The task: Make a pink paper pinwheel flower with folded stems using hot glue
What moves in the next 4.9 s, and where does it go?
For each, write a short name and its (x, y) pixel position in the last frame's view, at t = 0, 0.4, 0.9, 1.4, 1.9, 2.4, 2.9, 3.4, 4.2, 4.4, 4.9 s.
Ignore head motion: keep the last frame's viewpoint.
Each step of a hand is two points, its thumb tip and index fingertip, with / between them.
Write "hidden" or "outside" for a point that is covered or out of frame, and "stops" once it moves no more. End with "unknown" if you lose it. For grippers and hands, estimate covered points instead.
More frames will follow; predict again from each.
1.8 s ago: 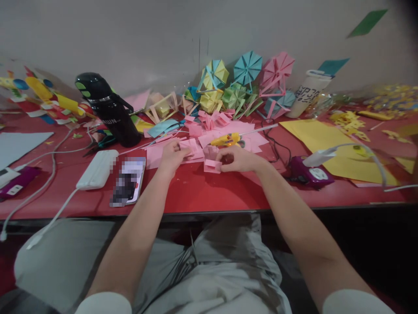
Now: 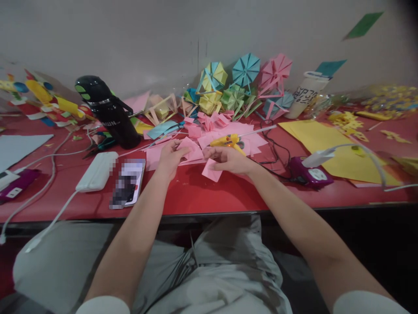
pink folded paper flower assembly: (187, 147) (191, 148) (191, 147) (193, 148) (193, 150) (196, 149) (198, 146) (201, 146) (199, 148) (199, 149) (205, 152)
folded pink paper piece: (212, 170) (208, 168) (208, 164) (201, 158) (200, 157) (203, 155) (201, 150) (203, 148) hidden hidden hidden
left hand: (193, 149)/(187, 144) (196, 148)/(191, 145) (196, 147)/(189, 147) (197, 147)/(191, 147) (194, 149)/(192, 149) (193, 145)/(194, 148) (199, 147)/(200, 143) (200, 149)/(202, 146) (198, 147)/(199, 149) (196, 148)/(197, 150) (204, 152)/(204, 150)
right hand: (209, 169)/(206, 161) (204, 166)/(203, 162) (203, 166)/(191, 152) (205, 165)/(194, 148) (207, 163)/(196, 148) (203, 147)/(210, 151) (203, 145)/(207, 150) (205, 145)/(208, 149) (202, 145)/(210, 151) (201, 150)/(207, 144) (207, 148)/(209, 149)

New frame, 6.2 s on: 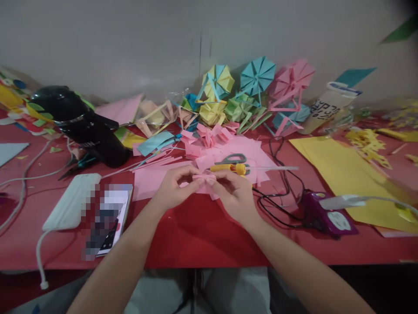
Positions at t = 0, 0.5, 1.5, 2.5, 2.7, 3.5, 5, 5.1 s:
yellow hot glue gun: (234, 168) (234, 168) (244, 165) (233, 178) (233, 178) (231, 181) (266, 151) (265, 154)
pink folded paper flower assembly: (203, 181) (204, 180) (196, 175) (197, 171) (197, 171) (196, 170) (191, 166) (191, 166)
left hand: (204, 180)/(204, 181) (208, 180)/(207, 181) (199, 175)/(198, 164) (198, 173)/(198, 165) (198, 173)/(200, 165) (195, 171)/(197, 162) (192, 166)/(192, 157) (191, 166)/(192, 157)
right hand: (208, 179)/(208, 181) (209, 180)/(210, 180) (236, 173)/(238, 169) (225, 182)/(219, 177) (225, 182)/(220, 177) (225, 184)/(220, 179) (259, 160)/(271, 158) (267, 162)/(282, 162)

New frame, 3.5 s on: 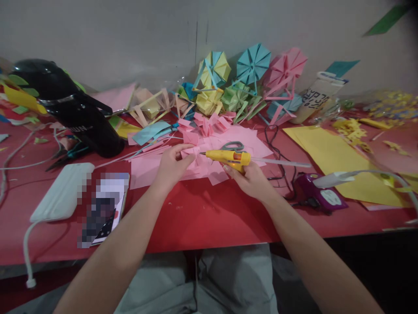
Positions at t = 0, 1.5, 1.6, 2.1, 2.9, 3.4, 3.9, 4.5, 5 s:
yellow hot glue gun: (233, 158) (264, 132) stops
folded pink paper piece: hidden hidden hidden (201, 132) (224, 138) (203, 149) (200, 151) (202, 147) (202, 156)
right hand: (225, 167)/(219, 164) (256, 147)/(267, 145) (263, 148)/(277, 148) (193, 137)/(191, 132) (219, 142)/(225, 139) (207, 151)/(211, 153) (200, 157)/(199, 158) (205, 150)/(206, 148) (201, 159)/(207, 157)

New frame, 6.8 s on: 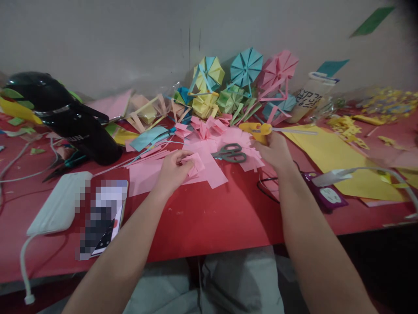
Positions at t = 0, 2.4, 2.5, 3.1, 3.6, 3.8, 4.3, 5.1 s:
pink folded paper flower assembly: (195, 163) (189, 160) (189, 159) (190, 159) (189, 160) (189, 160) (189, 158) (187, 155)
folded pink paper piece: hidden hidden hidden (208, 125) (209, 143) (202, 149) (196, 152) (192, 158)
left hand: (194, 161)/(195, 155) (186, 157)/(185, 152) (186, 157)/(186, 152) (187, 158)/(187, 153) (188, 157)/(188, 153) (189, 157)/(188, 153) (189, 157)/(188, 153) (188, 161)/(188, 150)
right hand: (248, 140)/(251, 138) (252, 141)/(254, 140) (252, 143)/(257, 142) (206, 133)/(212, 136) (210, 147)/(216, 149) (206, 151)/(214, 155) (203, 156)/(209, 160) (194, 167)/(194, 166)

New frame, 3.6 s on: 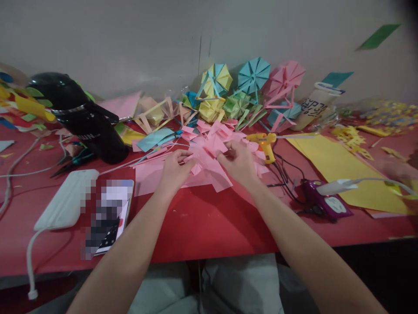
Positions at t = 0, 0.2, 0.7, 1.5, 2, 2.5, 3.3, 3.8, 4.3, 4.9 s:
yellow hot glue gun: (266, 141) (266, 141) (266, 141) (266, 141) (266, 141) (266, 141) (266, 141) (266, 141) (254, 143) (236, 145)
folded pink paper piece: (216, 147) (209, 152) (203, 155) (199, 160) (202, 160) (201, 161) hidden hidden hidden hidden
left hand: (195, 160)/(194, 156) (196, 160)/(194, 156) (195, 160)/(194, 156) (194, 163)/(194, 153) (196, 164)/(198, 153) (192, 166)/(197, 152) (206, 168)/(206, 157) (199, 164)/(197, 154) stops
right hand: (217, 150)/(223, 153) (213, 155)/(220, 159) (210, 159)/(216, 164) (201, 169)/(201, 168) (203, 165)/(200, 159) (205, 167)/(200, 163) (205, 169)/(209, 165) (258, 154)/(270, 163) unknown

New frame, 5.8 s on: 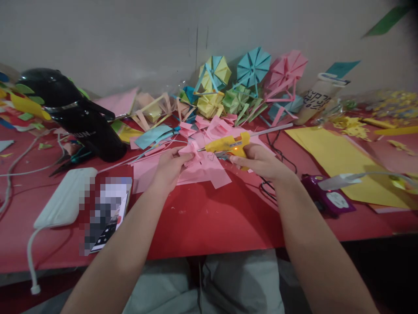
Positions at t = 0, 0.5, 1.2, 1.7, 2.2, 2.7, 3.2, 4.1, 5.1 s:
yellow hot glue gun: (231, 143) (254, 132) (269, 136) stops
folded pink paper piece: hidden hidden hidden (224, 128) (224, 125) (226, 129) (224, 131) (220, 137) (207, 150)
right hand: (227, 159)/(227, 157) (242, 148)/(241, 144) (280, 144)/(285, 144) (233, 131)/(231, 131) (225, 130)/(225, 131) (229, 131)/(228, 129) unknown

